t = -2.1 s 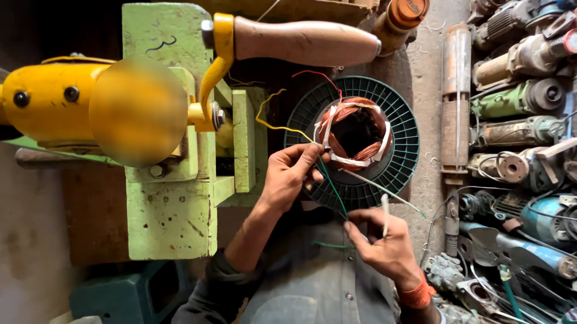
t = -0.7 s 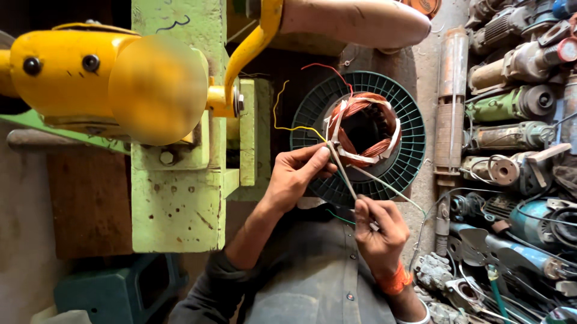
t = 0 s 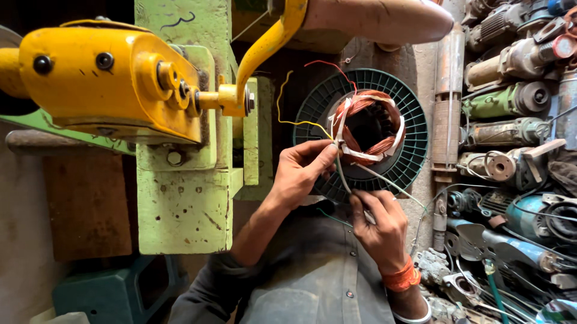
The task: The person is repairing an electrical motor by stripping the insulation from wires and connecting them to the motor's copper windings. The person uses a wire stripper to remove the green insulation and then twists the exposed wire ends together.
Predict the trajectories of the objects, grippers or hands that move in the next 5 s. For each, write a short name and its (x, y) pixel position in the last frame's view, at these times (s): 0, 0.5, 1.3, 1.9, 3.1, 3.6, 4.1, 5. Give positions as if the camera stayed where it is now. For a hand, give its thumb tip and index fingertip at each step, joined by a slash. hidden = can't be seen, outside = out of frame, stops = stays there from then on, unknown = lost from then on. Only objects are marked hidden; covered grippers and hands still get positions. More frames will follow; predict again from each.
green lead wire: (339, 193) (333, 218) (343, 223) (320, 178) (326, 178) (324, 167) stops
long white insulation sleeve: (343, 178) (339, 168) (369, 192) (383, 181) (418, 198) (399, 231) (452, 179) (300, 84)
metal scissors: hidden hidden hidden (452, 136) (452, 136) (452, 136) (425, 131) (400, 127)
left hand: (333, 150)/(338, 144) (330, 148)/(334, 143) (327, 145)/(332, 140) (374, 228)/(368, 219) (380, 227)/(366, 205) (400, 262)/(412, 242) (362, 204)/(358, 206) (275, 204)/(277, 200)
right hand: (355, 199)/(358, 189) (344, 185)/(348, 174) (374, 235)/(372, 232) (379, 234)/(376, 231) (403, 237)/(405, 229) (407, 252)/(401, 249) (520, 149)/(512, 142) (398, 142)/(401, 127)

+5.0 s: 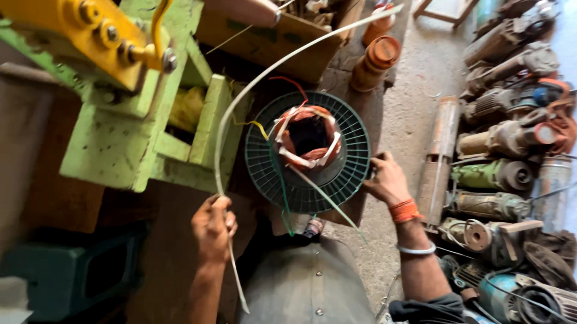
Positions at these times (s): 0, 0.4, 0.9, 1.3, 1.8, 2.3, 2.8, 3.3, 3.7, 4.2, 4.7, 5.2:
green lead wire: (282, 184) (282, 184) (282, 184) (282, 184) (282, 184) (284, 185) (287, 191) (282, 190) (280, 192) (290, 210) (287, 211) (291, 192)
long white insulation sleeve: (248, 88) (239, 100) (231, 108) (247, 112) (280, 104) stops
short white insulation sleeve piece: hidden hidden hidden hidden hidden (230, 259) (276, 246) (264, 241) (255, 246) (257, 278) (259, 316) (267, 292)
metal scissors: (371, 169) (402, 209) (219, 214) (219, 211) (368, 256) hidden hidden hidden hidden hidden hidden hidden
left hand: (222, 199)/(227, 197) (212, 198)/(214, 198) (164, 208)/(157, 205) (172, 206)/(169, 203) (219, 214)/(218, 213) (292, 243)/(286, 232) (302, 243)/(301, 232) (292, 244)/(294, 239) (281, 246)/(281, 235) (274, 288)/(271, 289) (272, 293)/(267, 292) (266, 306)/(276, 293)
right hand: (361, 178)/(366, 166) (402, 228)/(385, 221) (219, 245)/(191, 222) (222, 231)/(217, 231) (353, 268)/(337, 260) (358, 163)/(367, 146) (299, 249)/(298, 235) (285, 254)/(287, 250) (279, 265)/(275, 265) (282, 271)/(275, 266) (278, 269)/(274, 264) (284, 253)/(277, 250)

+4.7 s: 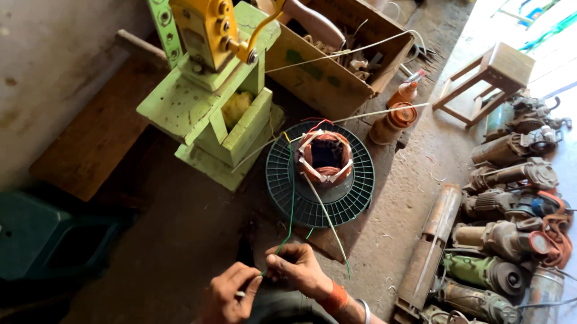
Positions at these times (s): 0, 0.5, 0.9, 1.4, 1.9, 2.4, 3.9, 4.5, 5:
green lead wire: (291, 214) (299, 197) (296, 198) (296, 197) (290, 201) (289, 194) (290, 173) (296, 160) (301, 155)
short white insulation sleeve piece: (241, 293) (261, 266) (261, 269) (259, 272) (265, 265) (256, 268) (279, 204) (289, 190) (264, 225)
left hand: (259, 276)/(256, 272) (255, 278)/(266, 273) (261, 275)/(265, 273) (264, 271)/(260, 264) (260, 274)/(256, 267) (265, 257)/(261, 250) (279, 208)/(276, 208) (286, 191)/(282, 191) (294, 177)/(290, 176)
right hand: (270, 258)/(266, 256) (281, 243)/(275, 240) (278, 246)/(272, 241) (274, 253)/(272, 248) (284, 241)/(277, 244) (288, 224)/(282, 232) (290, 191)/(292, 202) (297, 173)/(296, 186) (309, 164)/(301, 174)

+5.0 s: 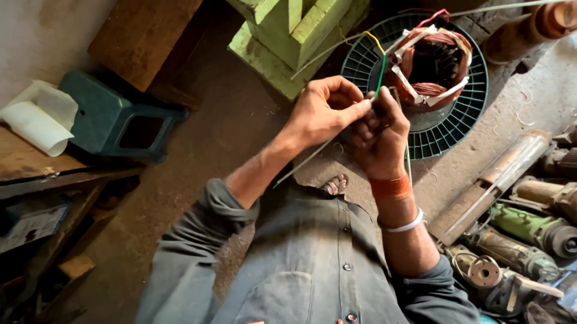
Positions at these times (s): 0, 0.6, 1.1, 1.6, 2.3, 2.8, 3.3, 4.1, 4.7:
stator with copper windings: (430, 66) (430, 66) (430, 66) (430, 66) (396, 81) (403, 84) stops
dark green plastic spool: (415, 86) (415, 86) (415, 86) (415, 86) (390, 94) (397, 100) stops
green lead wire: (380, 77) (351, 131) (369, 135) (361, 109) (388, 142) (388, 142) (386, 148) (367, 134) (363, 134)
short white insulation sleeve piece: (316, 153) (342, 152) (370, 133) (361, 113) (388, 142) (388, 142) (376, 140) (358, 123) (356, 122)
left hand: (367, 104)/(361, 102) (366, 111)/(359, 108) (371, 62)/(368, 64) (360, 41)/(354, 50) (332, 99)/(321, 104) (362, 95)/(358, 72) (360, 100)/(358, 94) (353, 95)/(347, 79) (352, 87)/(357, 75)
right hand: (389, 92)/(375, 102) (313, 213)/(311, 205) (356, 218)/(356, 203) (355, 180)/(370, 168) (420, 153)/(411, 151) (425, 144)/(442, 136) (390, 136)/(398, 125) (369, 108)/(377, 102) (361, 106)/(375, 99)

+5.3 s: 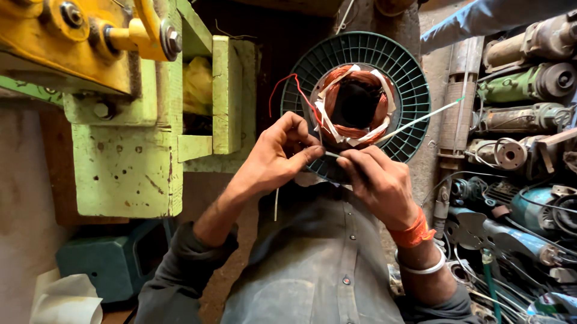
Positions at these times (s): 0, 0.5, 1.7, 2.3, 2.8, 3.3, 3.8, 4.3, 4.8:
green lead wire: (347, 160) (359, 174) (368, 181) (363, 173) (363, 168) (364, 165) (364, 165) (366, 155) (327, 126)
short white insulation sleeve piece: (335, 156) (353, 170) (367, 180) (361, 172) (362, 168) (364, 165) (360, 162) (361, 150) (332, 122)
left hand: (317, 150)/(303, 139) (312, 147)/(303, 138) (324, 151)/(335, 148) (324, 155)/(332, 144) (324, 151)/(334, 143) (309, 146)/(324, 142) (315, 147)/(318, 144) (307, 163)/(302, 155) (276, 155)/(281, 174)
right hand: (341, 161)/(345, 154) (350, 187)/(357, 160) (403, 210)/(403, 201) (409, 200)/(404, 198) (408, 192)/(408, 189) (414, 189)/(411, 185) (453, 148)/(453, 145) outside (345, 5)/outside

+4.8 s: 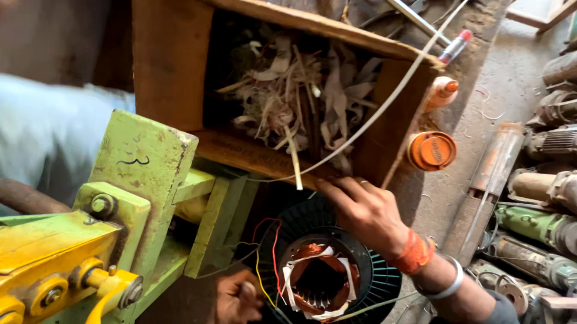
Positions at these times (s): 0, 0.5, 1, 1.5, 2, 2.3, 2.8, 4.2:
cardboard box of scraps: (288, 95) (294, 101) (294, 101) (293, 98) (287, 96) (281, 101) (278, 102) (275, 97)
long curved white insulation sleeve: (383, 108) (383, 108) (383, 108) (383, 108) (417, 103) (208, 117) (321, 124) (270, 208)
bunch of white insulation scraps: (298, 95) (298, 95) (293, 101) (295, 101) (302, 108) (302, 108) (302, 108) (307, 104)
left hand: (251, 285)/(253, 294) (289, 164)/(272, 137) (349, 176)/(332, 147) (331, 145)/(330, 135) (384, 131)/(389, 124) (148, 102)/(195, 81) (334, 119)/(307, 120) (304, 125)/(315, 96)
right hand: (340, 204)/(320, 181) (339, 209)/(321, 189) (337, 217)/(323, 202) (338, 217)/(318, 194) (338, 214)/(323, 197) (339, 212)/(320, 190) (336, 213)/(320, 191) (332, 211)/(322, 185)

